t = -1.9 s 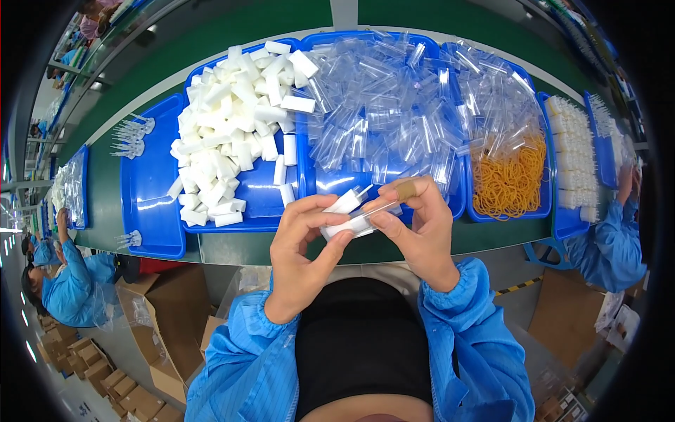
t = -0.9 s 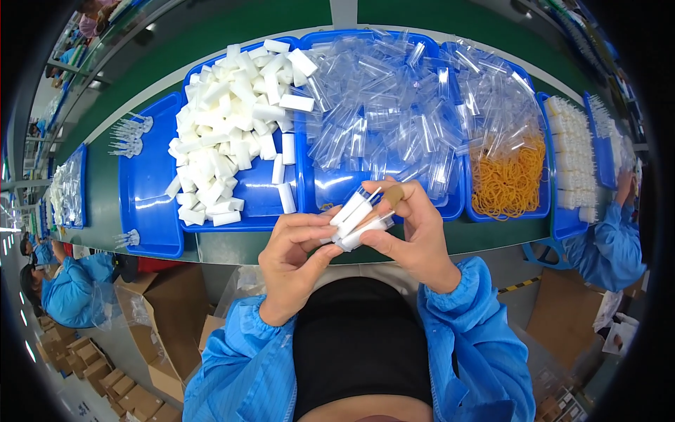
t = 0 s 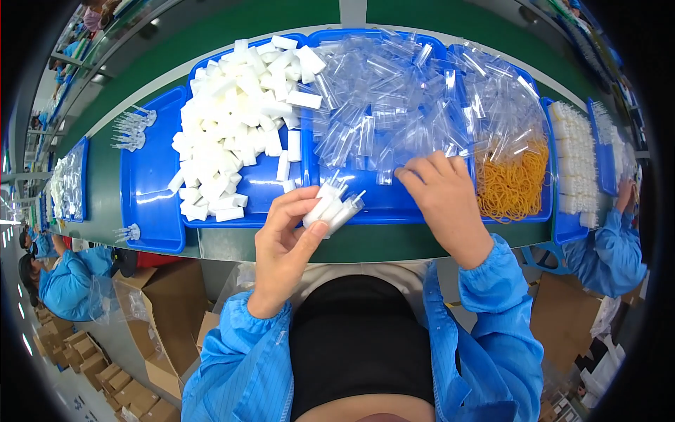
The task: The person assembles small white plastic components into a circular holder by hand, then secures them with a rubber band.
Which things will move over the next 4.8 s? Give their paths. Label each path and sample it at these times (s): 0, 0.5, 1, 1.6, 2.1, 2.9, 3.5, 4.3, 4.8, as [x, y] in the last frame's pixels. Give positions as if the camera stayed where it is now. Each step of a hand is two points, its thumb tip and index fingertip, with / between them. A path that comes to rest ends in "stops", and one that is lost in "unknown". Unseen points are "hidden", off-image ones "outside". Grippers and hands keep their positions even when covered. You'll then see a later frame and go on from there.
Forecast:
circular holder with white components: [332, 210] [358, 213] [353, 212] [349, 217] [349, 214] [368, 223] [363, 211] [358, 227] [356, 235]
clear plastic sleeve: hidden [399, 178] [388, 197] [382, 212] [378, 213] [379, 225] hidden hidden hidden
left hand: [326, 225]/[321, 199] [349, 231]/[348, 208] [349, 228]/[346, 208] [346, 227]/[345, 213] [353, 232]/[350, 213] [349, 250]/[343, 234] [345, 240]/[336, 222] [350, 231]/[346, 198] [367, 248]/[379, 230]
right hand: [421, 184]/[408, 171] [421, 169]/[418, 141] [387, 202]/[396, 167] [376, 219]/[391, 192] [379, 216]/[390, 193] [397, 215]/[409, 190] [379, 233]/[399, 179] [368, 255]/[372, 202] [362, 262]/[368, 202]

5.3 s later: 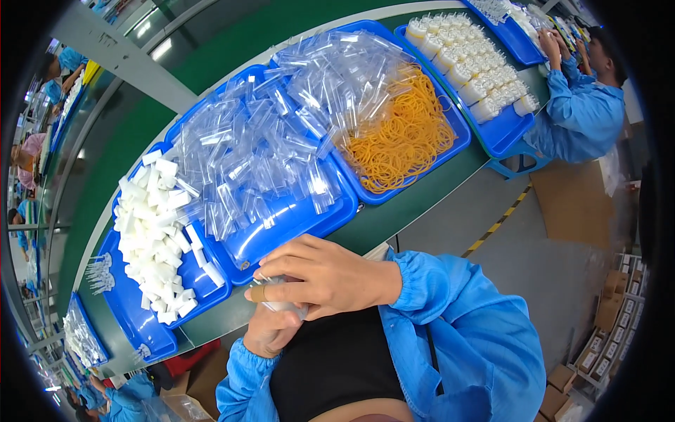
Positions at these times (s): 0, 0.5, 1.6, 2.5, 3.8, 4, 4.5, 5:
circular holder with white components: [282, 299] [253, 279] [254, 269] [288, 304] [251, 278] [279, 275] [270, 267] [293, 289]
yellow rubber band: hidden hidden hidden [283, 248] [241, 288] [251, 285] [278, 278] [292, 287]
left hand: [295, 310]/[297, 277] [294, 277]/[272, 264] [283, 275]/[278, 271] [320, 305]/[289, 287] [288, 275]/[223, 241] [295, 266]/[230, 227] [292, 274]/[273, 232] [303, 309]/[268, 267]
right hand: [298, 318]/[251, 290] [414, 140]/[418, 132] [272, 246]/[266, 204] [272, 182]/[284, 136] [277, 297]/[241, 225] [283, 297]/[257, 260] [304, 283]/[258, 252] [318, 294]/[274, 260]

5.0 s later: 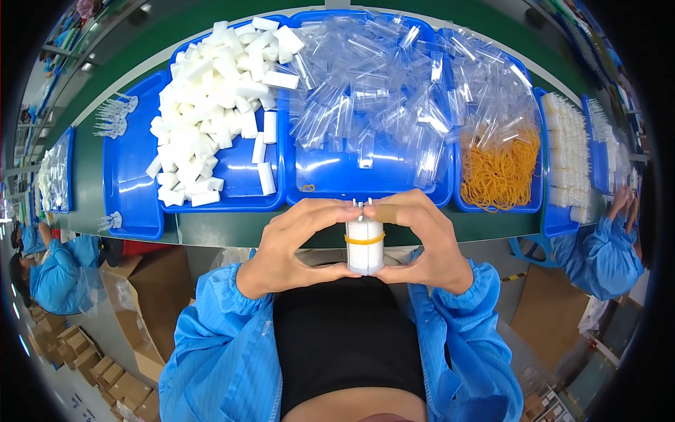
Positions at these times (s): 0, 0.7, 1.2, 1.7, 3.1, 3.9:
circular holder with white components: [365, 244] [360, 236] [359, 234] [351, 235] [363, 242] [364, 246]
yellow rubber band: [365, 241] [360, 235] [359, 231] [355, 232] [362, 255] [361, 253]
left hand: [354, 267]/[359, 207] [345, 220]/[359, 196] [343, 214]/[359, 192] [345, 214]/[367, 197] [373, 256]/[380, 214] [347, 212]/[390, 215]
right hand: [379, 260]/[374, 204] [370, 253]/[368, 210] [367, 248]/[363, 202] [363, 250]/[350, 211] [387, 230]/[379, 208] [390, 244]/[381, 191]

